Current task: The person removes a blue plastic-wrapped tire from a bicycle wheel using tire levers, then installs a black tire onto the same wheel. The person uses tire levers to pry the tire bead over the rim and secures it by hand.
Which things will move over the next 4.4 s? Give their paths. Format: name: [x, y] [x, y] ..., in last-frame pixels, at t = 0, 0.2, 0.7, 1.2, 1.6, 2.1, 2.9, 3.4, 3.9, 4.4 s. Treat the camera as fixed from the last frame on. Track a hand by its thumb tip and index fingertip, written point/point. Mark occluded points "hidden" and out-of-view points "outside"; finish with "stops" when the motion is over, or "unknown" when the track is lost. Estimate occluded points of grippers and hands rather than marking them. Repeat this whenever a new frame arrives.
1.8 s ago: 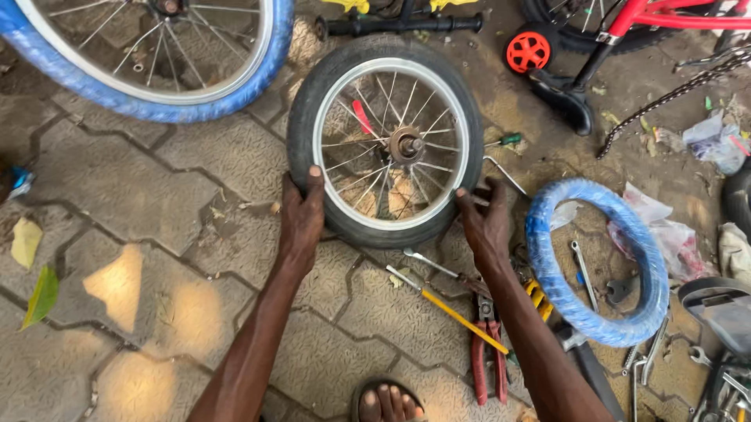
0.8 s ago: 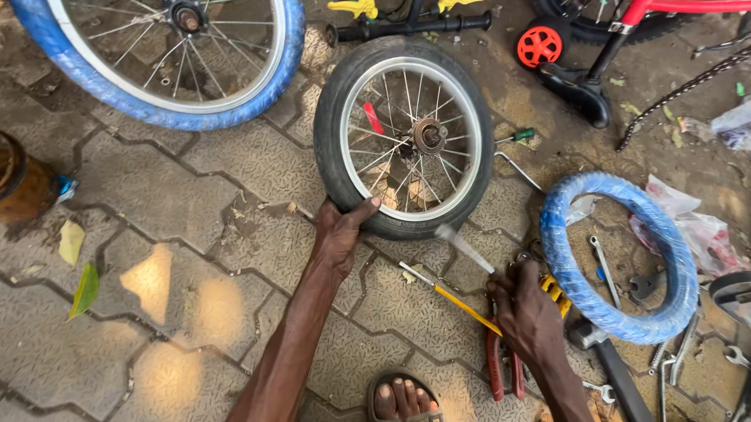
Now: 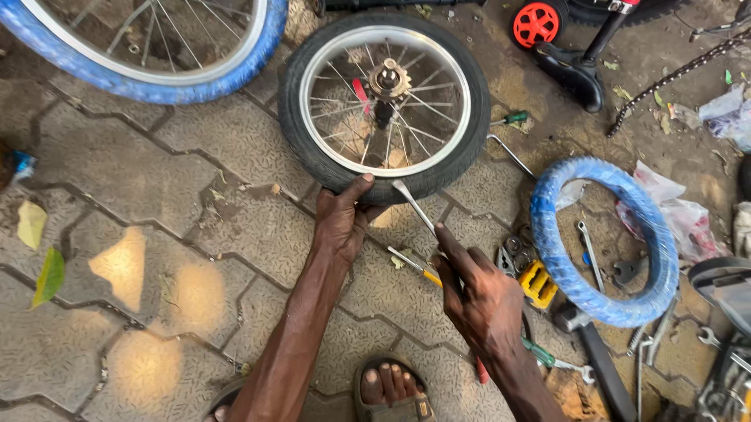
small spoked wheel with black tire: [384, 108] [385, 110] [397, 115] [401, 113] [394, 131] [391, 122] [401, 113] [395, 107] [391, 97] [392, 102]
brown-handled screwdriver: [434, 231] [423, 228] [407, 230] [406, 196] [386, 182] [412, 151] [406, 127] [402, 116] stops
long yellow screwdriver with green handle: [439, 282] [439, 282] [439, 282] [439, 282] [439, 282] [439, 282] [439, 282] [493, 285] [449, 270] [442, 272]
left hand: [368, 181]/[362, 168] [377, 186]/[365, 171] [388, 192]/[377, 188] [387, 196]/[372, 182] [376, 195]/[362, 173] [372, 186]/[363, 173] [374, 127]/[330, 112] [363, 115]/[309, 111] [360, 113]/[334, 104] [356, 108]/[342, 112]
right hand: [434, 264]/[436, 229] [432, 264]/[430, 231] [407, 263]/[414, 233] [415, 217]/[424, 225] [397, 206]/[417, 199] [424, 151]/[416, 147] [459, 227]/[466, 199] [502, 338]/[491, 328] [457, 334]/[462, 302] [460, 325]/[452, 300]

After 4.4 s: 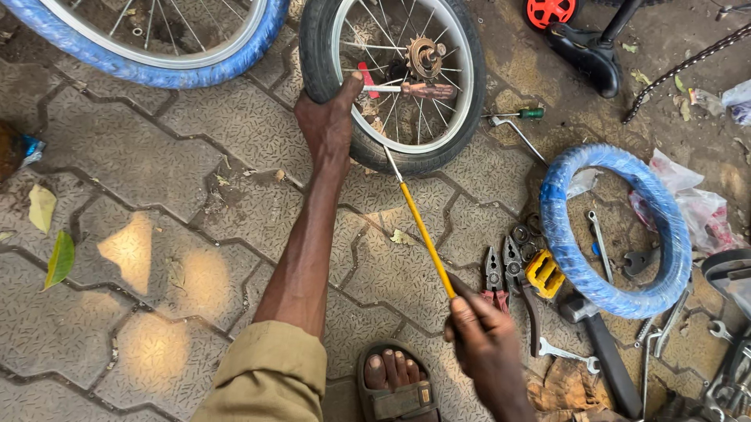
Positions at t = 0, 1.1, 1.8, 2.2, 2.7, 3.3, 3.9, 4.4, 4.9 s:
small spoked wheel with black tire: [393, 74] [388, 70] [397, 65] [403, 71] [407, 70] [393, 58] [392, 58] [378, 52] [385, 59]
brown-handled screwdriver: [401, 89] [396, 85] [388, 77] [396, 71] [402, 72] [389, 55] [380, 68] [359, 66] [376, 48]
long yellow screwdriver with green handle: [432, 249] [466, 183] [454, 125] [442, 219] [456, 242] [449, 216] [468, 84] [420, 204] [445, 237]
left hand: [355, 80]/[342, 85] [353, 82]/[342, 89] [345, 48]/[324, 45] [359, 39]/[323, 27] [362, 38]/[334, 29] [349, 23]/[324, 12] [349, 29]/outside [325, 85]/[296, 76] [320, 56]/[335, 68]
right hand: [457, 305]/[451, 281] [505, 219]/[498, 200] [491, 123]/[491, 132] [473, 262]/[466, 251] [481, 299]/[482, 277] [477, 269]/[473, 254] [516, 73]/[498, 66] [467, 252]/[460, 234] [477, 289]/[477, 264]

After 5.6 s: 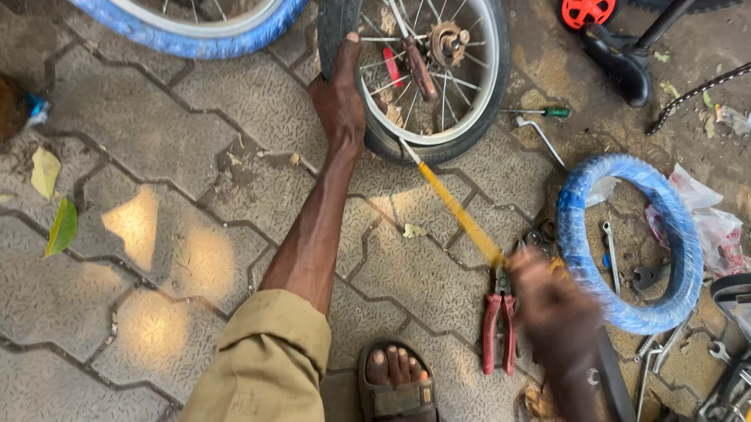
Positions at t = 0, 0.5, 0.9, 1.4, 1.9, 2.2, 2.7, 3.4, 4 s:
small spoked wheel with black tire: [415, 63] [412, 50] [413, 48] [408, 42] [415, 55] [405, 51] [413, 66] [425, 68] [411, 70]
brown-handled screwdriver: [408, 40] [404, 34] [406, 26] [398, 15] [446, 201] [441, 181] [421, 182] [447, 146] [432, 194]
long yellow screwdriver with green handle: [472, 227] [499, 144] [472, 260] [475, 251] stops
left hand: [345, 45]/[350, 68] [346, 24]/[350, 66] [348, 2]/[338, 38] [343, 0]/[333, 41] outside/[333, 3] [352, 41]/[372, 59] [352, 27]/[366, 47] outside/[361, 39] [345, 57]/[361, 66]
right hand: [527, 251]/[522, 269] [543, 105]/[554, 120] [511, 183]/[520, 195] [397, 34]/[412, 29] [448, 217]/[457, 205] [457, 221]/[451, 183] [412, 210]/[424, 180] [459, 140]/[451, 160] [428, 220]/[430, 200]

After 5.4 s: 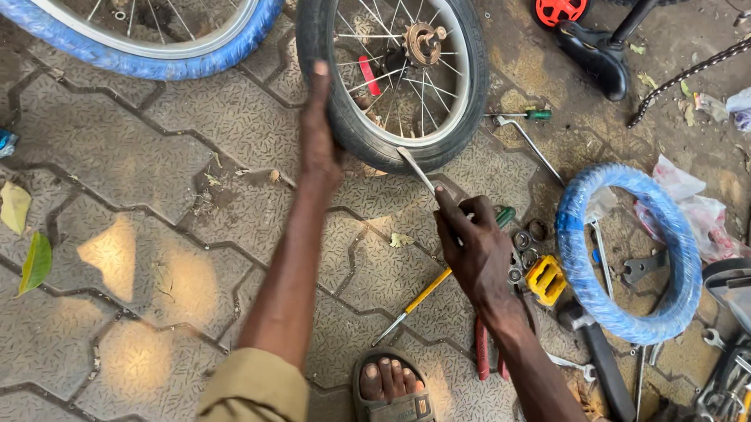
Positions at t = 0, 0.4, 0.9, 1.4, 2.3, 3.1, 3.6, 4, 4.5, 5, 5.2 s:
small spoked wheel with black tire: [393, 70] [391, 71] [399, 66] [401, 65] [395, 70] [391, 66] [390, 69] [397, 62] [394, 47] [383, 60] [382, 53]
brown-handled screwdriver: [434, 192] [431, 199] [449, 198] [466, 196] [419, 206] [401, 201] [446, 152] [438, 257] stops
left hand: [321, 70]/[337, 76] [316, 20]/[336, 50] [332, 5]/[343, 29] [329, 8]/[328, 43] [378, 135]/[364, 127] [371, 136]/[354, 124] [340, 99]/[303, 84] [350, 97]/[297, 76] [386, 74]/[352, 82] [383, 54]/[364, 24] [381, 83]/[356, 38]
right hand: [436, 218]/[436, 195] [424, 228]/[433, 205] [371, 170]/[395, 123] [375, 184]/[410, 137] [423, 226]/[422, 195] [408, 194]/[405, 181] [459, 136]/[463, 162] [455, 183]/[461, 176] [482, 119]/[502, 116] [438, 135]/[475, 94] [471, 88]/[491, 56]

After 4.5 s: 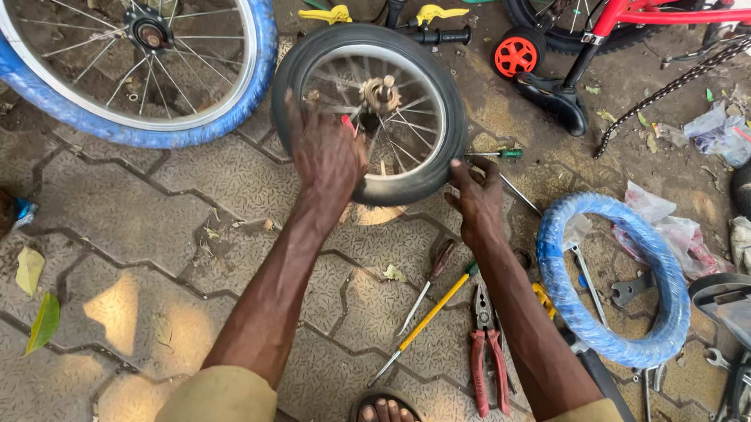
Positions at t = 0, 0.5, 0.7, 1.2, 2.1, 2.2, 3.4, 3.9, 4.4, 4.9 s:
small spoked wheel with black tire: [370, 115] [361, 126] [360, 121] [359, 128] [367, 128] [366, 126] [376, 144] [375, 137] [379, 135] [375, 130]
black rubber inner tube: hidden hidden hidden hidden hidden hidden hidden hidden [384, 188] [439, 167]
left hand: [365, 137]/[338, 146] [359, 122]/[343, 100] [362, 144]/[338, 111] [392, 189]/[354, 109] [381, 156]/[365, 103] [380, 151]/[366, 102] [381, 160]/[376, 110] [378, 182]/[369, 96] [370, 141]/[374, 101] [397, 166]/[351, 101]
right hand: [452, 165]/[472, 162] [415, 182]/[442, 146] [439, 141]/[452, 114] [376, 233]/[372, 211] [372, 230]/[381, 214] [374, 229]/[380, 217] [370, 208]/[362, 206] [380, 193]/[379, 206] [405, 163]/[399, 168] [412, 185]/[438, 171]

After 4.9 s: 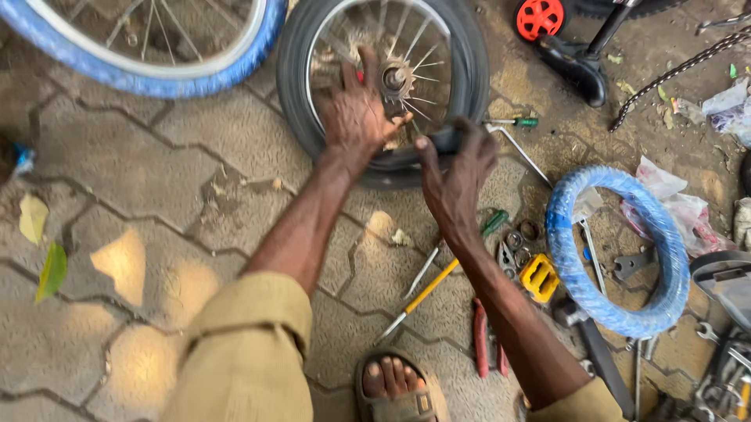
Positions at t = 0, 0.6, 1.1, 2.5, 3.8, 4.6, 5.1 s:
small spoked wheel with black tire: [384, 80] [380, 72] [384, 81] [380, 77] [382, 65] [382, 77] [380, 76]
black rubber inner tube: [452, 123] [459, 35] [433, 25] [405, 7] outside [455, 37] [459, 51]
left hand: [405, 121]/[360, 44] [383, 127]/[367, 45] [402, 132]/[361, 71] [371, 130]/[354, 55] [374, 122]/[347, 75] [295, 44]/[325, 48] [300, 36]/[332, 41]
right hand: [422, 142]/[451, 128] [462, 64]/[472, 61] [459, 48]/[453, 56] [447, 89]/[448, 98] [436, 72]/[467, 41] [341, 50]/[347, 69] [396, 20]/[396, 30]

